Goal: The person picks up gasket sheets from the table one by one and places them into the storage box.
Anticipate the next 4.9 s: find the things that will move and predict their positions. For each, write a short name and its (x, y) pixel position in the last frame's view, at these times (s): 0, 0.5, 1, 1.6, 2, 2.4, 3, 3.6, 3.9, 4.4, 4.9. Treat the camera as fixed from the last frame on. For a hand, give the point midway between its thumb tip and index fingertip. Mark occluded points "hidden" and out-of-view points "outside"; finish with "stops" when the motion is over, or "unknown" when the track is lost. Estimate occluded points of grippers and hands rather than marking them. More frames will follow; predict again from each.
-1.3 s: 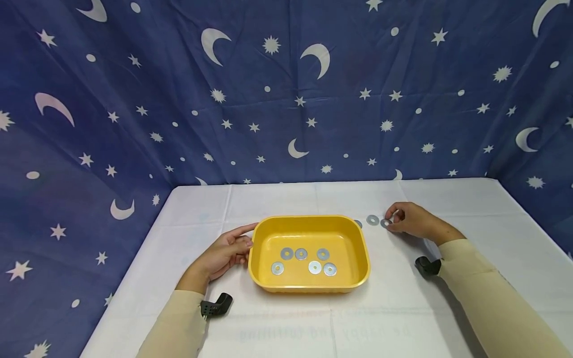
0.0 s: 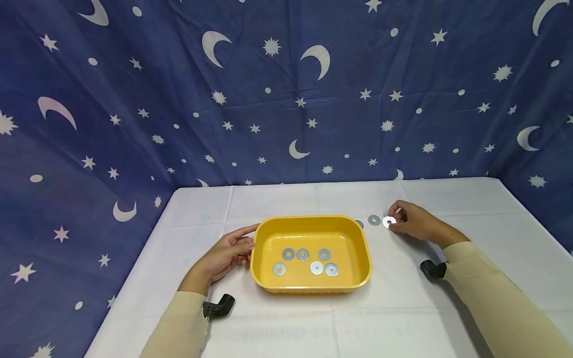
silver metal washer: (389, 222) (388, 222) (384, 226) (381, 230) (372, 230) (358, 230) (322, 236) (299, 253) (294, 256) (293, 267) (294, 268)
right hand: (387, 223) (387, 222) (382, 226) (379, 230) (371, 230) (357, 233) (321, 237) (296, 252) (291, 256) (290, 264) (294, 265)

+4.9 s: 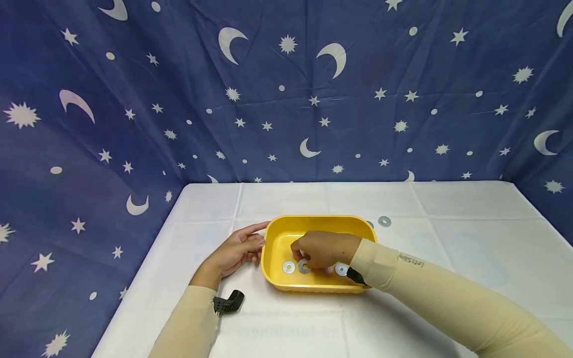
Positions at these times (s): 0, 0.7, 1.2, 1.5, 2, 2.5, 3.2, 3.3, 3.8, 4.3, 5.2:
right hand: (304, 263) (323, 247) (351, 222) (366, 219) (380, 219) (382, 221) stops

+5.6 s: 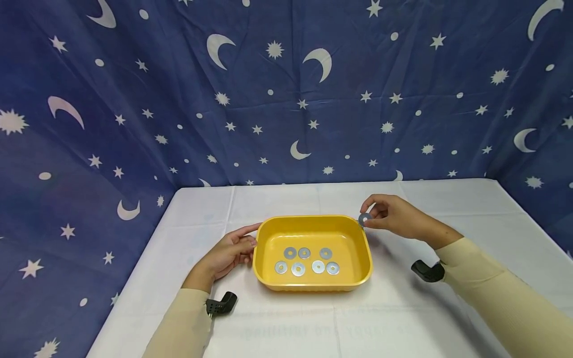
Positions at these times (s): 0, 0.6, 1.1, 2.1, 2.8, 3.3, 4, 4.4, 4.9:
silver metal washer: (365, 219) (340, 221) (326, 229) (314, 247) stops
right hand: (362, 220) (337, 222) (324, 229) (312, 247) (315, 248) (317, 235) (351, 213) (357, 217) (356, 224)

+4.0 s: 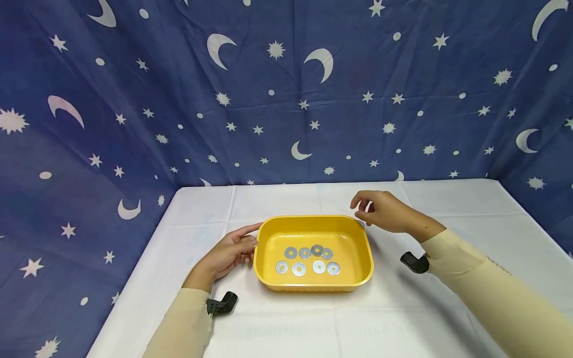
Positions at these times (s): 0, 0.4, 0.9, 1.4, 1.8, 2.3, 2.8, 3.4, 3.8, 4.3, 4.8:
silver metal washer: (362, 224) (362, 224) (361, 223) (362, 223) (362, 222) (364, 223) (367, 225) (370, 211) (351, 219) (328, 235) (325, 250)
right hand: (352, 214) (357, 218) (357, 224) (358, 226) (359, 225) (361, 227) (366, 225) (369, 213) (350, 220) (325, 236) (323, 250)

